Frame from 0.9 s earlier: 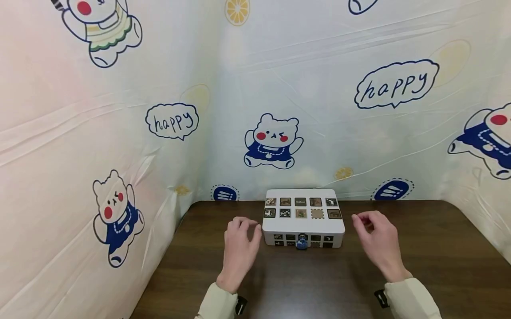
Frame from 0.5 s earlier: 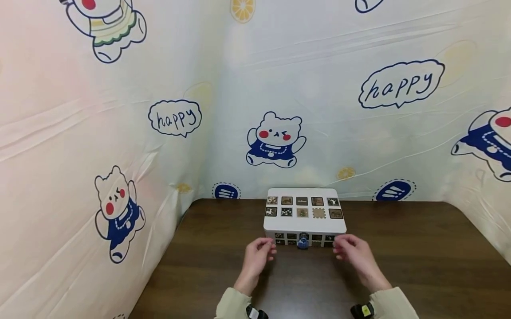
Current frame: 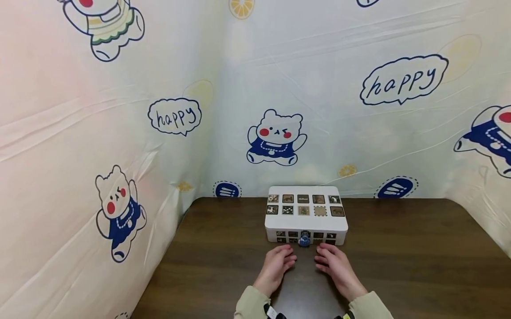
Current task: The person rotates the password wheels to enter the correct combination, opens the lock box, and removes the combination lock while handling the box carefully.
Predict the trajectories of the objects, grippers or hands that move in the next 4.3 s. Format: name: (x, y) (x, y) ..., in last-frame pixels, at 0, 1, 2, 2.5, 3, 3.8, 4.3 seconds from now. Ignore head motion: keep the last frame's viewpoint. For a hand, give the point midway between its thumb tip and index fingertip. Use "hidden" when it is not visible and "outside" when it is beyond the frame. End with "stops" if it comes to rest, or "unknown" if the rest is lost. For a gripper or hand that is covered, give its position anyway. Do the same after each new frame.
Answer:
small blue combination padlock: (304, 240) (307, 246) stops
left hand: (282, 249) (295, 246) (301, 248) stops
right hand: (314, 248) (306, 244) (301, 248) stops

